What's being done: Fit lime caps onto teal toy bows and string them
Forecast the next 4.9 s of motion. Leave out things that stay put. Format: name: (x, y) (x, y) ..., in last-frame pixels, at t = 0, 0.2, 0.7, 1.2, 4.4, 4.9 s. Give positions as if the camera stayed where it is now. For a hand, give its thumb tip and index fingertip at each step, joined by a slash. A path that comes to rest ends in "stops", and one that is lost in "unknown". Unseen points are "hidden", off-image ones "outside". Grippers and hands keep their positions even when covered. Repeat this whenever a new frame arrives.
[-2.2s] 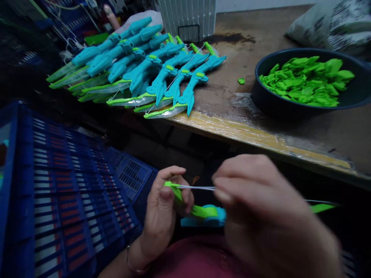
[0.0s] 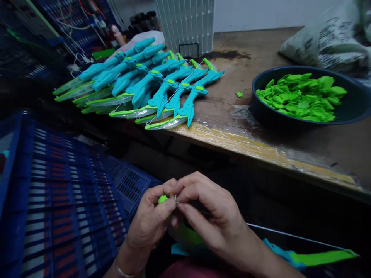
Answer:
teal and lime toy bow: (264, 249) (258, 245) (253, 249) (250, 256) hidden hidden
white bowstring: (264, 228) (256, 220) (253, 221) (251, 225) hidden hidden
right hand: (182, 205)/(179, 214) (187, 202)/(184, 213) (187, 202)/(178, 207) (184, 207)/(172, 210) (207, 214)/(211, 217) (281, 122)/(270, 124)

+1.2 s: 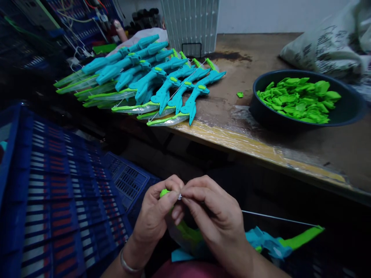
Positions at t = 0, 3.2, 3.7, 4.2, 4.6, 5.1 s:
teal and lime toy bow: hidden hidden hidden outside (236, 133) (243, 158)
right hand: (189, 197)/(178, 200) (207, 208)/(211, 211) (280, 122)/(270, 124) (284, 86)/(293, 105) (291, 106)/(293, 109) (326, 96)/(321, 102)

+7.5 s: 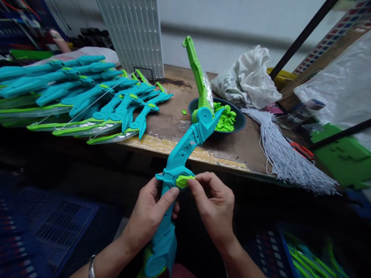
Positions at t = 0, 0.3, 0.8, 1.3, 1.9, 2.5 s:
teal and lime toy bow: (175, 175) (172, 178) (169, 183) (162, 168) (154, 161) (137, 146)
small lime plastic cap: (184, 181) (179, 184) (175, 190) (163, 173) (153, 164) hidden
left hand: (179, 185)/(178, 185) (178, 187)/(173, 187) (176, 190)/(172, 192) (165, 175)/(160, 174) (152, 155)/(156, 165) (142, 150)/(137, 173)
right hand: (190, 180)/(191, 186) (184, 182)/(191, 197) (177, 186)/(175, 183) (176, 172)/(177, 173) (210, 118)/(215, 122) (164, 149)/(158, 150)

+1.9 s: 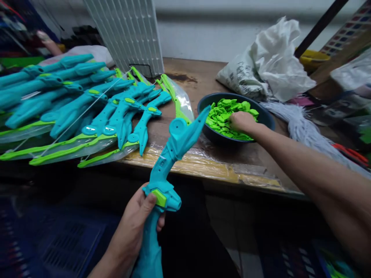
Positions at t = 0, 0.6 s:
teal and lime toy bow: (161, 193) (125, 216)
left hand: (157, 189)/(163, 195) (135, 225)/(129, 270)
right hand: (225, 119)/(232, 124) (178, 238)/(165, 255)

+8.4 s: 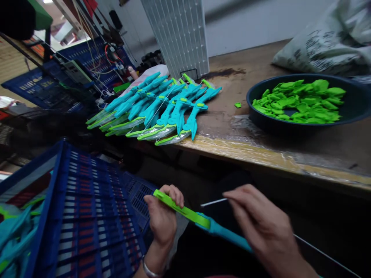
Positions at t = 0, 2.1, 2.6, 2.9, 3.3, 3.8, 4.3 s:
teal and lime toy bow: (232, 237) (250, 247) (252, 248) (252, 250) (255, 254) (260, 251) (262, 253)
white bowstring: (223, 200) (235, 211) (241, 216) (240, 219) (249, 225) (254, 225) (259, 224)
left hand: (145, 194)/(174, 202) (171, 217)/(184, 208) (174, 205)/(175, 214) (172, 206)/(175, 210) (171, 205)/(176, 216) (173, 201)/(176, 211) (175, 199)/(178, 211)
right hand: (238, 206)/(226, 201) (184, 212)/(177, 216) (185, 207)/(181, 213) (173, 211)/(176, 214) (172, 209)/(181, 217) (178, 209)/(172, 217) (180, 207)/(172, 204)

